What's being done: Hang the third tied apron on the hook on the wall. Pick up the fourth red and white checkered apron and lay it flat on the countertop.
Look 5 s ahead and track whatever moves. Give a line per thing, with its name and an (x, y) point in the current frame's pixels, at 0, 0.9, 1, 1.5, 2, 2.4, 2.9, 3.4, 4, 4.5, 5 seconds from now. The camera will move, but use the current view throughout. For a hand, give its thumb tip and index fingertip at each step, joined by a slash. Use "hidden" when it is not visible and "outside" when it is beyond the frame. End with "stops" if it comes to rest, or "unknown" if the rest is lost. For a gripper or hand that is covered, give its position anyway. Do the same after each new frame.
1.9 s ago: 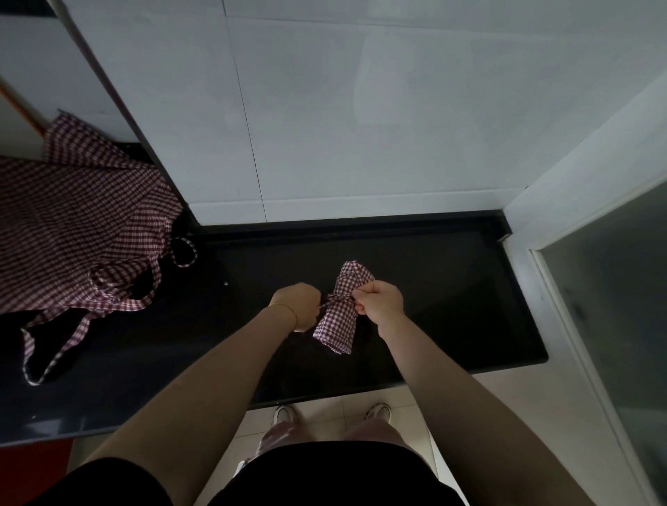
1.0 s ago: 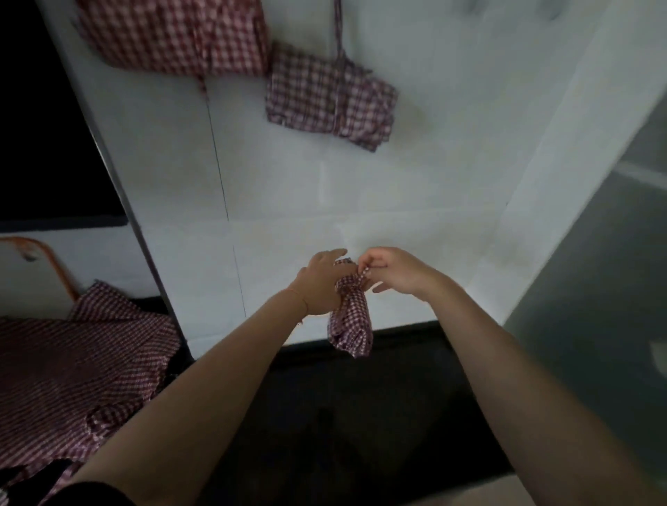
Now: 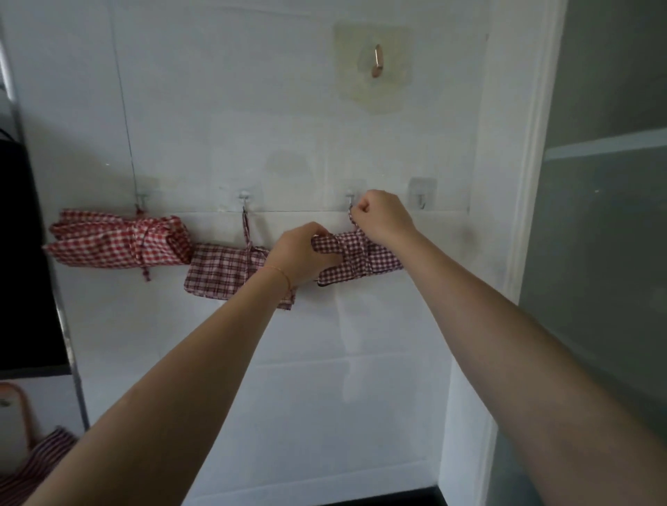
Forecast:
red and white checkered apron with strawberry patch: (31, 472) (31, 472) (31, 472) (31, 472) (31, 472) outside outside outside outside outside outside
left hand: (341, 255)/(331, 239) (344, 258)/(328, 246) (344, 254)/(332, 245) (221, 450)/(221, 457) outside outside outside outside outside outside outside
right hand: (358, 209)/(364, 225) (379, 212)/(378, 220) (372, 215)/(374, 219) (261, 414)/(266, 422) outside outside outside outside outside outside outside

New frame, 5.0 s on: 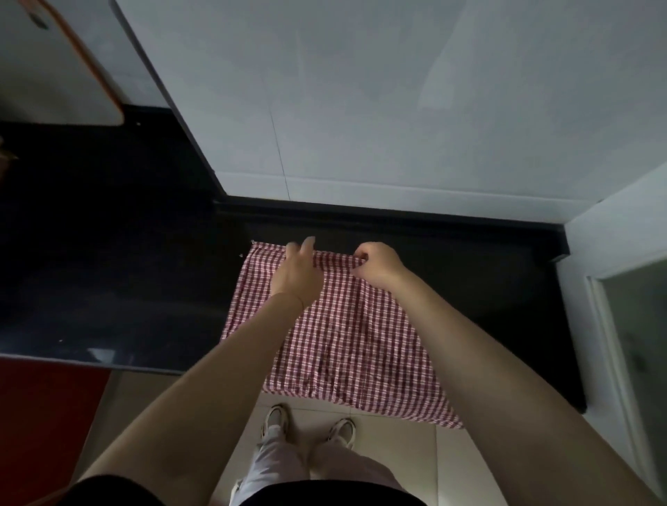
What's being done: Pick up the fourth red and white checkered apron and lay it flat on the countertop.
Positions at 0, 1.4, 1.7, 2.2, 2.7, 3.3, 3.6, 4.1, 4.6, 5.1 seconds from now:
red and white checkered apron with strawberry patch: (342, 334) (403, 294) (409, 280) (382, 314) (383, 308) (373, 314) (374, 308) (369, 306) (372, 308) (361, 301)
left hand: (313, 270)/(310, 236) (340, 125)/(320, 142) (305, 168)/(306, 152) (339, 362)/(351, 304) (362, 318)/(358, 315) (297, 273)/(294, 245) (334, 331)/(316, 277) (311, 312)/(312, 296) (335, 355)/(311, 310) (335, 333)/(320, 281)
right hand: (351, 269)/(350, 261) outside (417, 103)/(390, 45) (362, 267)/(354, 213) (366, 342)/(420, 298) (396, 356)/(399, 283) (398, 354)/(418, 282) (375, 329)/(391, 279) (350, 361)/(384, 319) (354, 334)/(383, 284)

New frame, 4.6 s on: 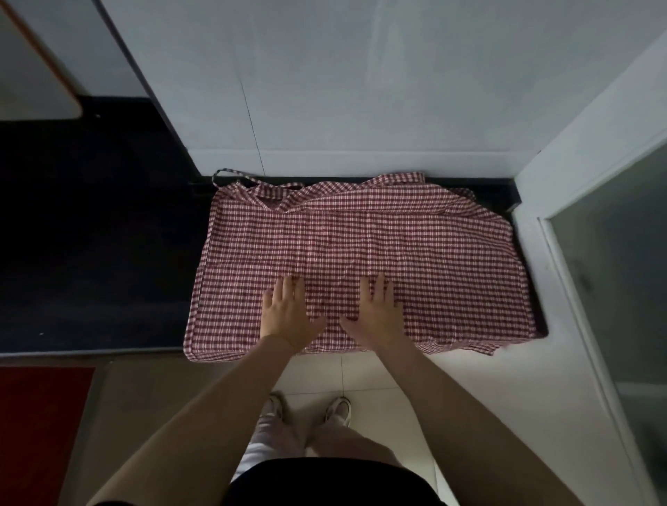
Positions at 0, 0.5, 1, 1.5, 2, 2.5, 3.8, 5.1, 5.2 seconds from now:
red and white checkered apron with strawberry patch: (354, 269) (343, 266) (354, 266) (353, 265) (356, 262) (370, 247) (357, 276) (373, 254) (374, 263)
left hand: (325, 312)/(298, 276) (322, 294)/(303, 248) (320, 279)/(307, 244) (316, 206)/(316, 183) (314, 189)/(319, 196) (318, 143)/(320, 139) (294, 237)/(293, 229) (349, 173)/(355, 167) (330, 204)/(337, 201)
right hand: (340, 317)/(366, 275) (340, 293)/(362, 245) (355, 275)/(368, 244) (386, 177)/(383, 172) (394, 178)/(395, 177) (427, 60)/(425, 82) (375, 235)/(385, 225) (395, 161)/(389, 156) (399, 182)/(394, 192)

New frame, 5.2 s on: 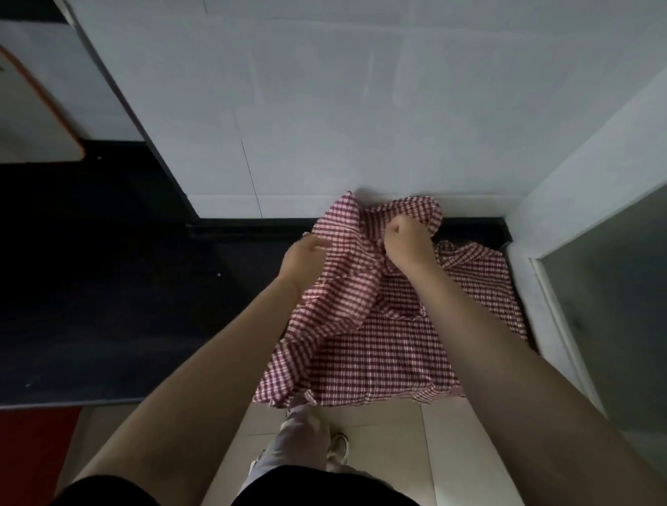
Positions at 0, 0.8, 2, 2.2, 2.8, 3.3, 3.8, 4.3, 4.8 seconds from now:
red and white checkered apron with strawberry patch: (370, 308) (348, 310) (341, 315) (331, 313) (314, 318) (306, 320) (316, 317) (330, 315) (344, 310)
left hand: (326, 250)/(332, 247) (334, 341)/(316, 274) (335, 343)/(311, 309) (327, 347)/(294, 299) (333, 340)/(330, 314) (359, 349)/(344, 313) (372, 348)/(360, 317) (288, 305)/(269, 297) (291, 255)/(292, 253)
right hand: (393, 228)/(388, 237) (358, 303)/(359, 296) (385, 294)/(389, 298) (413, 328)/(429, 307) (407, 332)/(438, 321) (416, 341)/(412, 335) (405, 342)/(412, 326) (338, 316)/(344, 294) (386, 239)/(382, 240)

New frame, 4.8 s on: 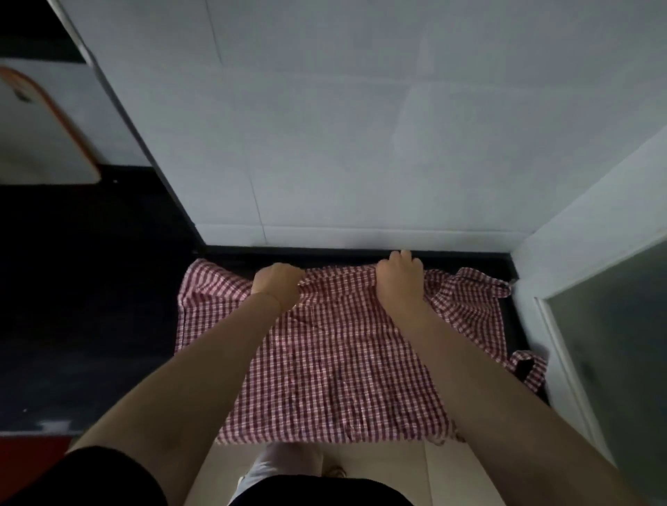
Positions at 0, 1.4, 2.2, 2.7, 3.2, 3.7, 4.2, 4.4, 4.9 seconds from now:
red and white checkered apron with strawberry patch: (344, 344) (352, 302) (343, 408) (329, 365) (289, 338) (289, 339) (301, 340) (299, 339) (300, 333)
left hand: (294, 285)/(295, 282) (258, 142)/(259, 94) (277, 397)/(254, 374) (313, 365)/(310, 324) (294, 299)/(275, 285) (348, 329)/(339, 295) (363, 318)/(338, 290) (362, 319)/(346, 284) (368, 321)/(336, 276)
right hand: (389, 273)/(385, 273) (482, 135)/(492, 122) (431, 408)/(445, 331) (360, 370)/(366, 329) (371, 283)/(372, 293) (402, 313)/(412, 294) (460, 278)/(459, 265) (437, 285)/(435, 284) (447, 282)/(479, 283)

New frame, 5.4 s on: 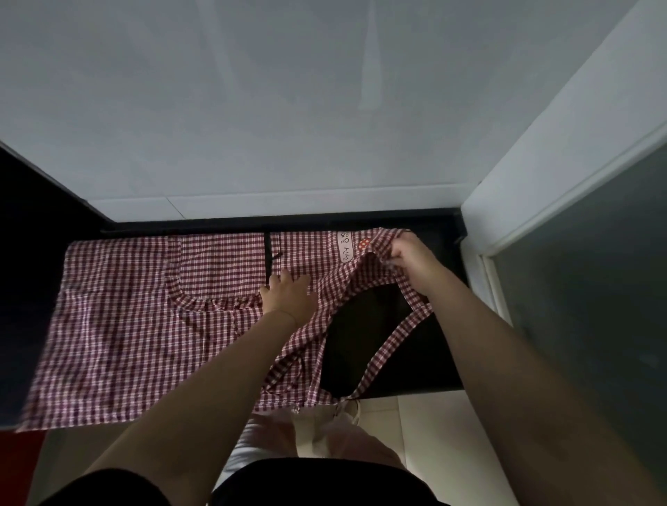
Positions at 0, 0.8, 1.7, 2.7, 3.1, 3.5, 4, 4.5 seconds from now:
red and white checkered apron with strawberry patch: (219, 313) (229, 312) (222, 314) (214, 323) (219, 327) (218, 331) (220, 328) (212, 329)
left hand: (313, 291)/(304, 280) (324, 292)/(302, 272) (257, 305)/(255, 296) (228, 388)/(233, 357) (244, 397)/(244, 355) (230, 396)/(242, 361) (228, 402)/(244, 363) (197, 411)/(204, 419)
right hand: (390, 253)/(387, 247) (452, 240)/(452, 243) (318, 325)/(316, 323) (313, 378)/(338, 362) (314, 369)/(311, 369) (297, 385)/(294, 383) (359, 495)/(361, 490) (289, 395)/(285, 406)

